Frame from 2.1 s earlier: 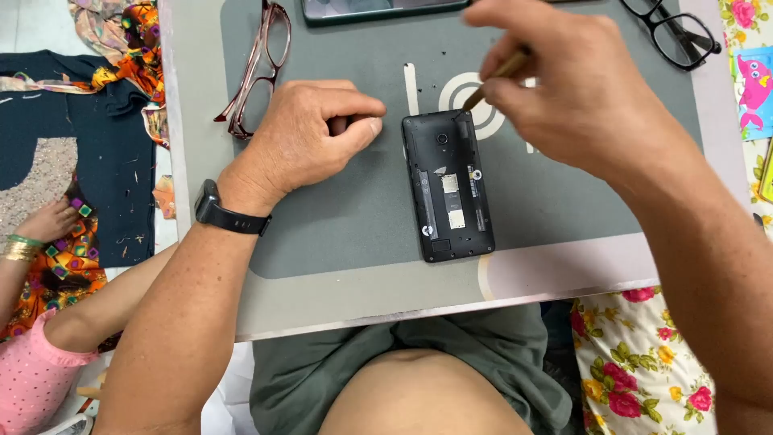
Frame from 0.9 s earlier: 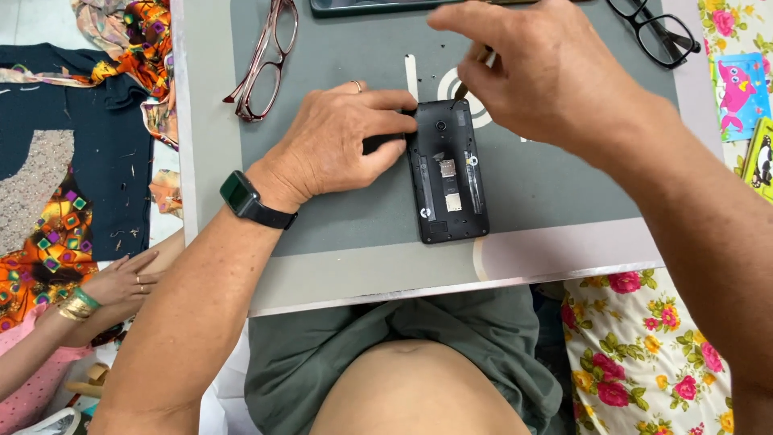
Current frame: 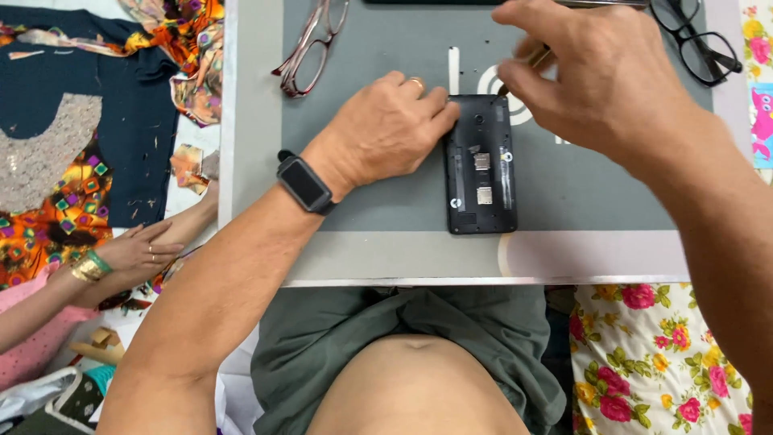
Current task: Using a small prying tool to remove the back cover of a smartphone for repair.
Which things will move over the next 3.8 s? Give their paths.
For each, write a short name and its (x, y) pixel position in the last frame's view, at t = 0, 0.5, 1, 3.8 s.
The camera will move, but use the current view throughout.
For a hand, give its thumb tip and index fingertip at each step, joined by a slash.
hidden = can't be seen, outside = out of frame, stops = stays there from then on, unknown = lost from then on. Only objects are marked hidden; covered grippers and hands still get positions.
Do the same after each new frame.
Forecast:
left hand: (428, 112)/(431, 122) (428, 112)/(427, 122) (440, 108)/(431, 118) (443, 113)/(447, 107)
right hand: (515, 56)/(504, 16) (537, 59)/(491, 21) (511, 44)/(498, 16) (530, 62)/(483, 27)

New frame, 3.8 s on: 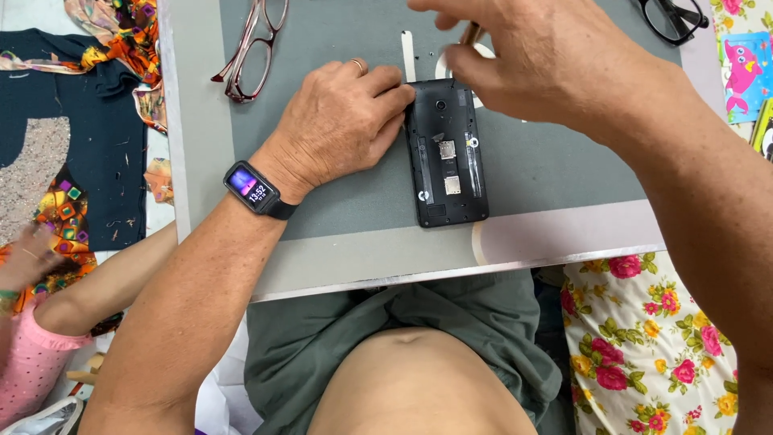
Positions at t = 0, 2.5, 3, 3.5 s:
small brass-colored screwdriver tool: (470, 36) (484, 36) stops
right hand: (478, 41)/(425, 8) (468, 48)/(473, 50) (480, 39)/(518, 50) (496, 32)/(500, 38)

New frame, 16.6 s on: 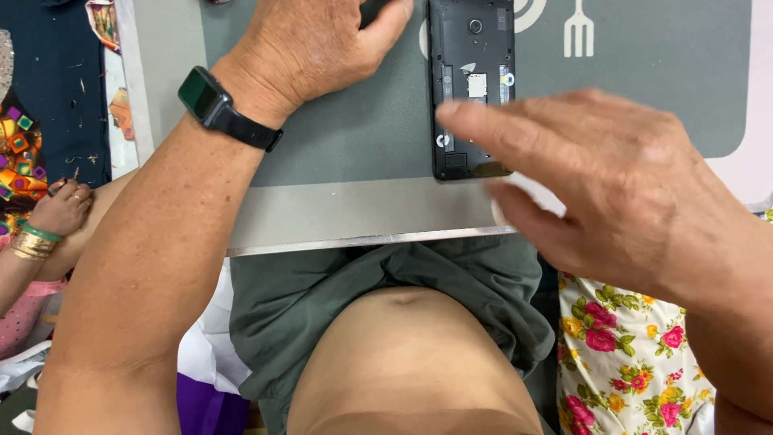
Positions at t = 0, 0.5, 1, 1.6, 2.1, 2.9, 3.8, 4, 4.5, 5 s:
right hand: (502, 170)/(454, 114) (496, 151)/(463, 125) (494, 152)/(467, 135) (463, 137)/(468, 116) (498, 191)/(422, 158) (518, 163)/(459, 115) (478, 169)/(449, 137) (503, 190)/(464, 147) (506, 190)/(463, 157) (506, 148)/(464, 135)

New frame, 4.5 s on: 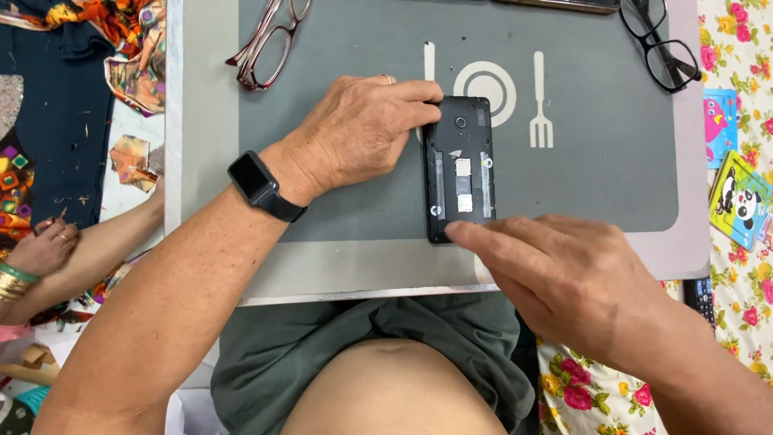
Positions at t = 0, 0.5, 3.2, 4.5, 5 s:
left hand: (388, 113)/(423, 124) (394, 115)/(432, 119) (397, 110)/(425, 121) (389, 110)/(419, 115) (392, 108)/(430, 109)
right hand: (491, 258)/(457, 231) (490, 226)/(458, 214) (497, 221)/(477, 200) (509, 228)/(474, 197) (501, 227)/(479, 208)

